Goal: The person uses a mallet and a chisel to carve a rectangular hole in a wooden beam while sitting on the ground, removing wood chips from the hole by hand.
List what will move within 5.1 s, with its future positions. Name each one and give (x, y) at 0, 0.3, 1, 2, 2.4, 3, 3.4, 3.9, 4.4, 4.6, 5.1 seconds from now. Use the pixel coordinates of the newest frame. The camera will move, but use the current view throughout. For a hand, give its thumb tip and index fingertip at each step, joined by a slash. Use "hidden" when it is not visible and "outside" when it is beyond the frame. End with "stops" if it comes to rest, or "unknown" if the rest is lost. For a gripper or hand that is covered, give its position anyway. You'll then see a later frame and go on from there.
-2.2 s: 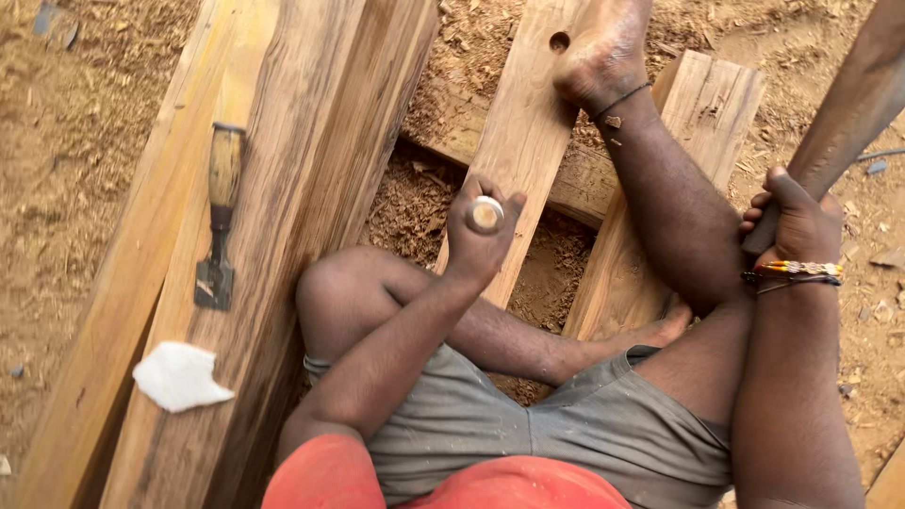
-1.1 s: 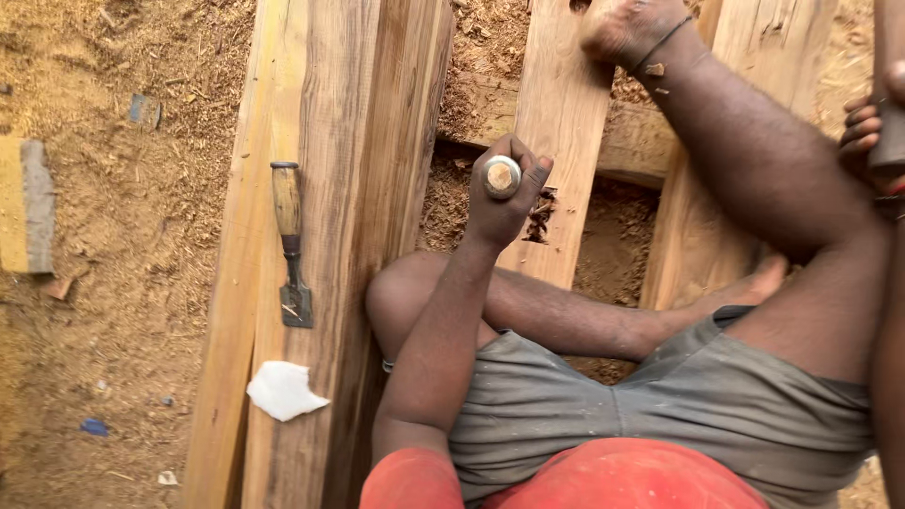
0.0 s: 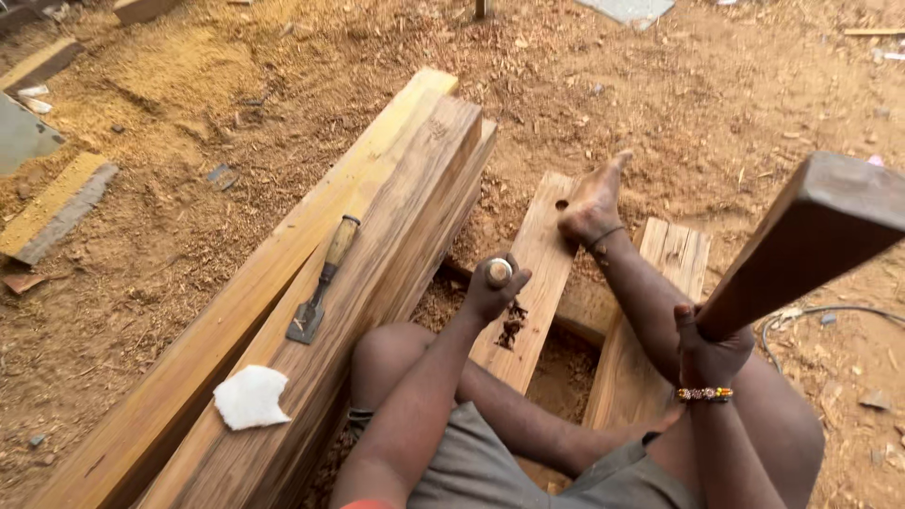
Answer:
narrow chisel with metal handle: (498, 276) (505, 269) (483, 263) (504, 274) (515, 279) (504, 276) (513, 284) (521, 295) stops
dark wooden mallet: (785, 254) (738, 251) (715, 257) (678, 275) (685, 271) (737, 253) (783, 353) (765, 278) (700, 229) (856, 254) (603, 269)
left hand: (528, 273)/(514, 282) (533, 269)/(521, 276) (521, 230)/(511, 237) (536, 272)/(523, 275) (544, 278)/(532, 281) (533, 274)/(522, 284) (541, 283)/(526, 292) (545, 294)/(529, 299) (546, 287)/(531, 293) (548, 288)/(536, 294) (552, 286)/(537, 287)
right hand: (680, 306)/(695, 315) (672, 301)/(684, 309) (605, 166)/(588, 177) (591, 169)/(581, 168) (669, 291)/(669, 302) (676, 303)/(690, 307) (669, 312)/(685, 313) (637, 278)/(657, 278) (669, 279)/(694, 291) (783, 230)/(800, 235) (652, 317)/(656, 321)

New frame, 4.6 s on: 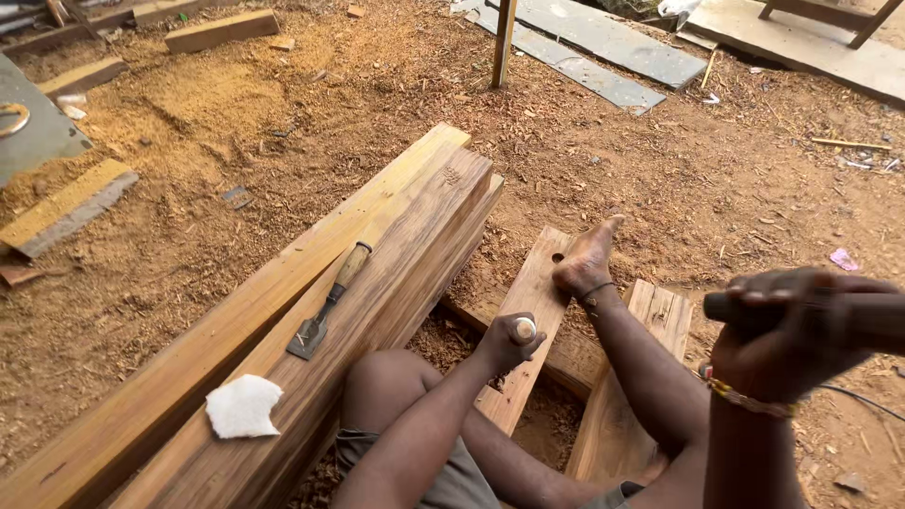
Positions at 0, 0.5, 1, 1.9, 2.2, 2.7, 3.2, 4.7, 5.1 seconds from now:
narrow chisel with metal handle: (522, 334) (520, 333) (523, 333) (525, 340) (539, 366) (526, 341) (490, 297) (415, 237) (415, 237)
wide chisel with wooden handle: (332, 298) (332, 298) (332, 298) (332, 298) (332, 298) (332, 298) (332, 298) (359, 308) (491, 300)
dark wooden mallet: (863, 320) (603, 322) (600, 323) (597, 326) (664, 310) (704, 315) (701, 331) (702, 337) (701, 340)
left hand: (546, 335)/(533, 340) (550, 334)/(535, 333) (558, 332)/(556, 312) (546, 349)/(535, 346) (554, 380)/(547, 367) (549, 344)/(536, 342) (528, 325)/(525, 305) (388, 289)/(386, 260) (508, 295)/(493, 283)
right hand: (790, 291)/(806, 297) (650, 376)/(654, 379) (592, 251)/(596, 246) (634, 385)/(658, 379) (646, 375)/(673, 371) (662, 364)/(673, 373) (667, 360)/(672, 369) (690, 360)/(688, 365) (668, 369)/(671, 376)

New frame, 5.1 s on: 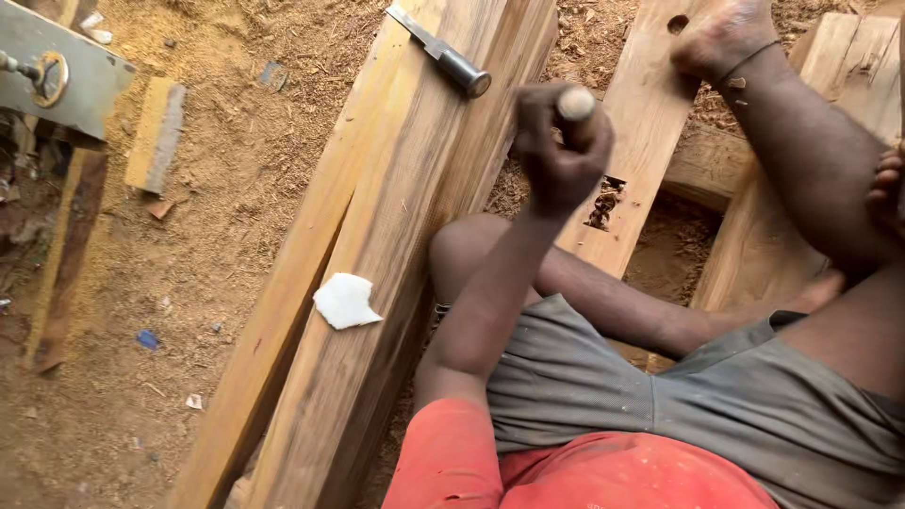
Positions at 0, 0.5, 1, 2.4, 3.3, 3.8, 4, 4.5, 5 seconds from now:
wide chisel with wooden handle: (571, 130) (634, 183) (592, 176) (595, 200) (623, 206) (609, 198) (562, 165) (631, 131) (609, 132)
dark wooden mallet: outside outside outside (694, 166) outside (707, 159) (794, 101) outside (879, 97)
left hand: (598, 112)/(572, 101) (679, 158)/(660, 159) (625, 147)/(609, 160) (638, 190)/(620, 183) (664, 206)/(635, 205) (644, 191)/(624, 193) (598, 161)/(588, 141) (660, 118)/(638, 88) (635, 119)/(611, 100)
right hand: (872, 143)/(874, 152) outside/(904, 144) outside (782, 217)/(793, 188) outside (775, 227)/(803, 206) (798, 209)/(833, 197) (821, 179)/(830, 186) (795, 192)/(812, 196)

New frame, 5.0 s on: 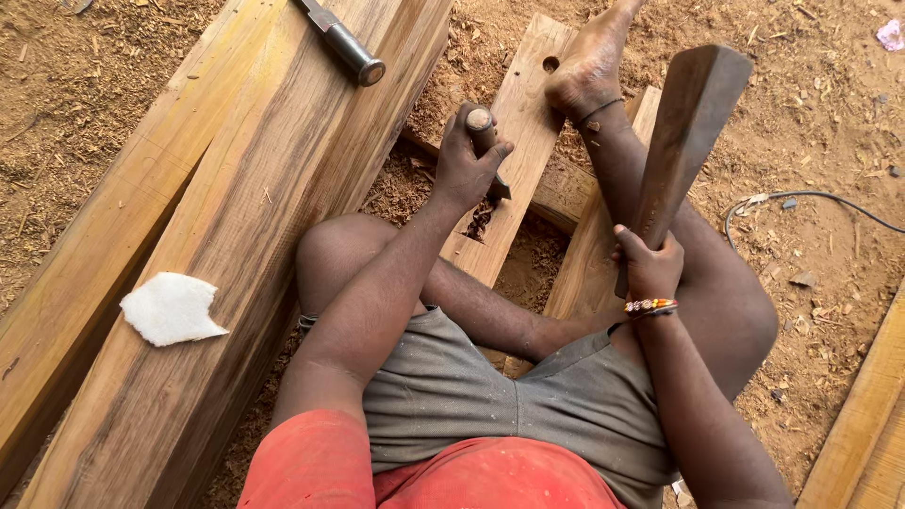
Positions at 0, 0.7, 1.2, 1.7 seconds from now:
wide chisel with wooden handle: (488, 151) (496, 155) (518, 177) (503, 169)
dark wooden mallet: (676, 163) (836, 163) (645, 143) (659, 245)
left hand: (510, 144)/(491, 122) (521, 156)/(510, 138) (537, 184)/(536, 161) (519, 183)/(525, 137)
right hand: (620, 227)/(630, 232) (721, 157)/(749, 159) (626, 230)/(647, 212) (622, 184)/(625, 204)

